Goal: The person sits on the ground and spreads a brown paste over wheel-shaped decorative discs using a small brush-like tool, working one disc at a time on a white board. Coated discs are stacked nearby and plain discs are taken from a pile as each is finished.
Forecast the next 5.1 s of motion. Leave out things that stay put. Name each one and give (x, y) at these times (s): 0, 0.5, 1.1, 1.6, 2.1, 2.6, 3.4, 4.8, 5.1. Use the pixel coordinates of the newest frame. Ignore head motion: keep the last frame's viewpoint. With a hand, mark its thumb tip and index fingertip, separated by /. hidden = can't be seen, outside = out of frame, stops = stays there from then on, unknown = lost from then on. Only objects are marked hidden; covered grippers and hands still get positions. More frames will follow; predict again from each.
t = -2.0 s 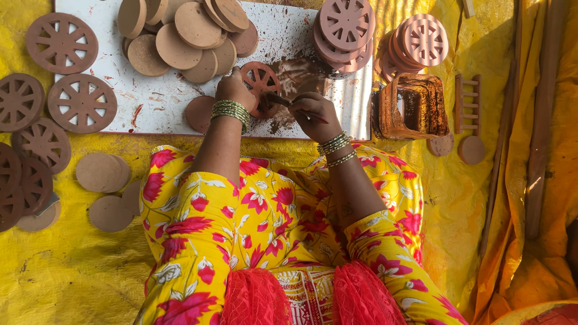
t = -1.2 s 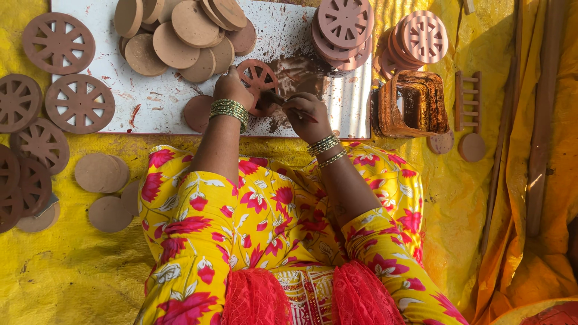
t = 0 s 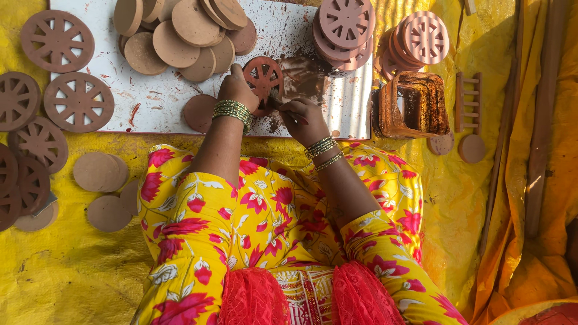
brown spoked wheel disc: (262, 84) (263, 88) (264, 90) (261, 89) (260, 86) (256, 86) (261, 83) (272, 86) (276, 84)
red-handled paintbrush: (285, 108) (287, 109) (290, 111) (293, 109) (285, 113) (283, 113) (301, 107) stops
left hand: (250, 95)/(237, 74) (251, 96)/(240, 75) (251, 96)/(240, 76) (254, 98)/(237, 78) (251, 96)/(238, 76) (249, 95)/(231, 72) (253, 89)/(241, 71) (259, 95)/(252, 82) (260, 95)/(252, 82)
right hand: (282, 113)/(283, 108) (285, 114)/(286, 108) (291, 116)/(291, 110) (291, 116)/(291, 111) (282, 116)/(283, 110) (279, 115)/(282, 108) (297, 110)/(300, 106) stops

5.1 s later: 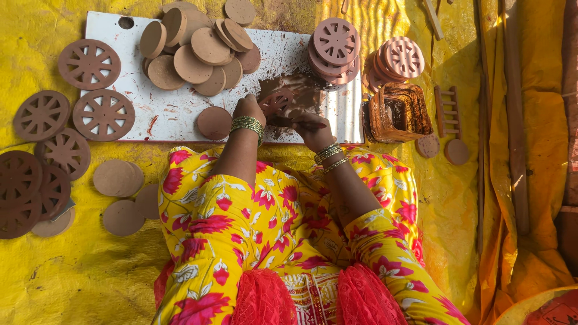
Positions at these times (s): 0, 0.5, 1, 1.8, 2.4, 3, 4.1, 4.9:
brown spoked wheel disc: (275, 104) (277, 103) (273, 95) (262, 98) (257, 100) (254, 94) (256, 98) (263, 93)
red-handled paintbrush: (296, 123) (297, 123) (291, 119) (292, 120) (294, 116) (295, 114) (303, 113) (304, 118)
left hand: (261, 114)/(254, 103) (265, 112)/(256, 99) (265, 104)/(262, 89) (241, 105)/(240, 95) (240, 109)/(236, 95) (249, 97)/(230, 81) (252, 100)/(229, 71) (252, 93)/(250, 91)
right hand: (293, 126)/(295, 121) (292, 125)/(293, 121) (287, 121)/(288, 116) (287, 121)/(288, 116) (288, 118)/(288, 114) (291, 117)/(292, 113) (300, 115)/(302, 111) (302, 115)/(305, 114)

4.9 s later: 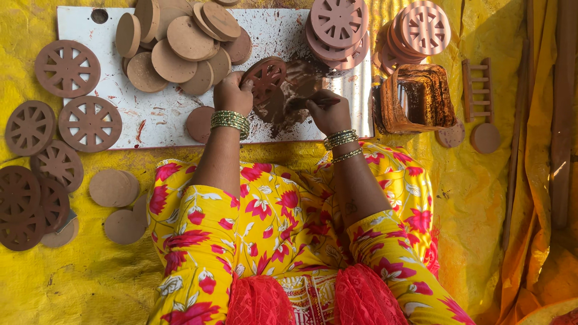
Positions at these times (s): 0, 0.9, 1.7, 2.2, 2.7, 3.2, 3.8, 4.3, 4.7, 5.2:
brown spoked wheel disc: (263, 78) (267, 86) (267, 86) (258, 89) (258, 88) (259, 89) (262, 89) (266, 89) stops
red-handled paintbrush: (310, 103) (308, 94) (305, 98) (308, 103) (303, 100) (306, 95) stops
left hand: (251, 79)/(250, 77) (250, 99)/(250, 84) (255, 101)/(248, 85) (248, 85)/(238, 85) (251, 85)/(242, 82) (251, 87)/(246, 86) (254, 88)/(249, 86) (264, 90)/(259, 87) stops
right hand: (307, 100)/(311, 98) (307, 93)/(308, 90) (302, 96)/(303, 95) (311, 99)/(313, 99) (306, 97)/(307, 99) (313, 91)/(309, 93) (304, 94)/(302, 94) stops

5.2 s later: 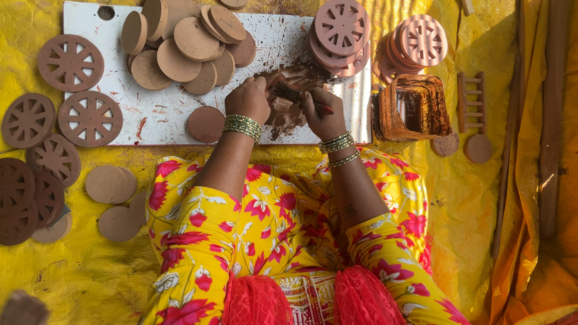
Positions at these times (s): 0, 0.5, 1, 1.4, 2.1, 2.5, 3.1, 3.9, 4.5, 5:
red-handled paintbrush: (303, 98) (304, 101) (302, 99) (291, 106) (286, 104) (285, 104) (290, 104) (289, 104) (288, 102) (281, 105)
left hand: (264, 95)/(260, 91) (260, 96)/(257, 88) (260, 95)/(258, 88) (261, 92)/(253, 84) (253, 92)/(248, 84) (254, 92)/(249, 83) (255, 91)/(249, 83) (255, 91)/(252, 83) (256, 89)/(252, 83) (252, 89)/(245, 82)
right hand: (305, 94)/(303, 98) (305, 96)/(306, 103) (302, 98)/(302, 102) (293, 113)/(293, 108) (288, 113)/(288, 106) (286, 110)/(286, 104) (294, 106)/(293, 104) (291, 108)/(291, 103) (290, 108)/(291, 103) (281, 112)/(281, 105)

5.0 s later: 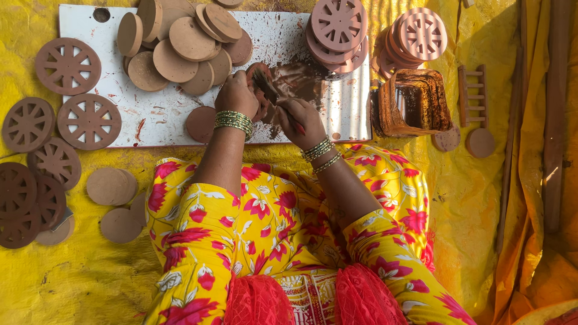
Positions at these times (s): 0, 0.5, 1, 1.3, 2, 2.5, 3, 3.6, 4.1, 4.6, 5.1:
brown spoked wheel disc: (257, 90) (258, 90) (258, 89) (259, 90) (261, 93) (254, 92) (259, 94) (253, 98) (251, 80) (253, 84) (255, 85)
red-handled paintbrush: (279, 103) (284, 99) (285, 99) (284, 101) (295, 101) (288, 106) (288, 102) (293, 106) (300, 107) (280, 103) (295, 93)
left hand: (250, 87)/(243, 80) (253, 87)/(246, 80) (252, 87)/(247, 81) (251, 87)/(246, 80) (249, 89)/(247, 77) (240, 90)/(241, 78) (242, 91)/(247, 79) (238, 91)/(239, 80) (244, 75)/(239, 73) (244, 77)/(238, 71) (244, 83)/(242, 77)
right hand: (280, 110)/(279, 103) (287, 102)/(284, 98) (289, 102)/(288, 99) (287, 105)/(286, 103) (296, 108)/(296, 104) (291, 108)/(290, 105) (286, 104)/(290, 104) (296, 107)/(297, 108) (301, 105)/(301, 106) (283, 110)/(282, 104) (300, 90)/(295, 92)

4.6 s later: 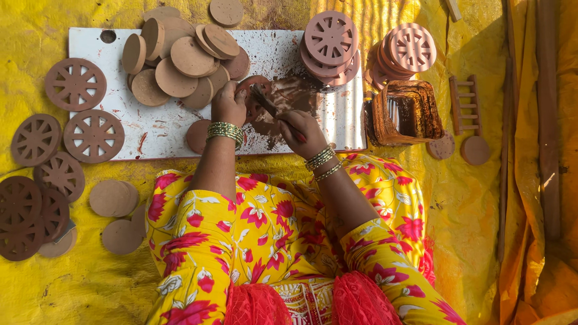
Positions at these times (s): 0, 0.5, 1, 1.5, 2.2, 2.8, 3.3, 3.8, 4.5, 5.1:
brown spoked wheel disc: (252, 97) (254, 99) (262, 99) (263, 99) (262, 100) (252, 107) (247, 120) (249, 115) (251, 107) (255, 104)
red-handled paintbrush: (278, 115) (292, 106) (292, 106) (296, 110) (290, 111) (288, 110) (284, 113) (291, 113) (284, 115) (292, 117)
left hand: (243, 91)/(238, 85) (244, 97)/(241, 91) (251, 98)/(250, 92) (250, 100)/(252, 92) (254, 98)/(253, 90) (242, 95)/(237, 94) (239, 102)/(235, 99) (240, 98)/(234, 92) (243, 94)/(239, 84) (249, 95)/(245, 88)
right hand: (281, 122)/(280, 116) (297, 102)/(293, 105) (293, 103)/(295, 107) (297, 106)/(298, 111) (288, 111)/(290, 112) (289, 119)/(288, 111) (283, 123)/(283, 117) (291, 114)/(292, 113) (284, 117)/(286, 113) (292, 114)/(294, 115)

